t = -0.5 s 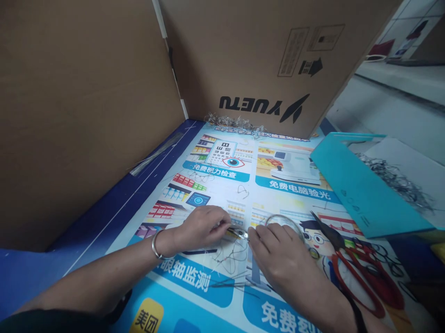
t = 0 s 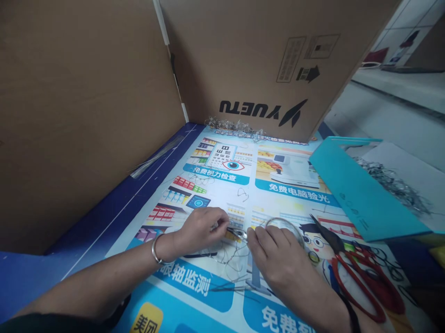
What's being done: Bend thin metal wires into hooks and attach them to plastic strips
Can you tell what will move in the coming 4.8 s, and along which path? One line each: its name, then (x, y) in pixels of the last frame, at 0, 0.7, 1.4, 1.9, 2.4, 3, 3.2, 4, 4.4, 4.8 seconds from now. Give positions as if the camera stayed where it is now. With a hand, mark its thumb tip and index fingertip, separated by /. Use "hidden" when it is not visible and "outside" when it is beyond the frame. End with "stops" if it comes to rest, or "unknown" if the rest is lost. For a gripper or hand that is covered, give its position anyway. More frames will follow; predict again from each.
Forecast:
thin metal wire piece: (226, 227) (215, 216) (223, 221) (225, 223) (225, 224) (229, 229) stops
left hand: (225, 222)/(226, 226) (217, 214)/(219, 215) (221, 219)/(223, 221) (222, 220)/(226, 223) (220, 222)/(224, 224) (223, 226)/(223, 230) (225, 227)/(224, 229) (224, 224)/(227, 228) stops
right hand: (263, 249)/(249, 232) (252, 247)/(245, 235) (254, 240)/(248, 232) (255, 240)/(245, 231) (255, 242)/(244, 231) (264, 246)/(262, 250) (263, 246)/(260, 251) (257, 245)/(254, 249) stops

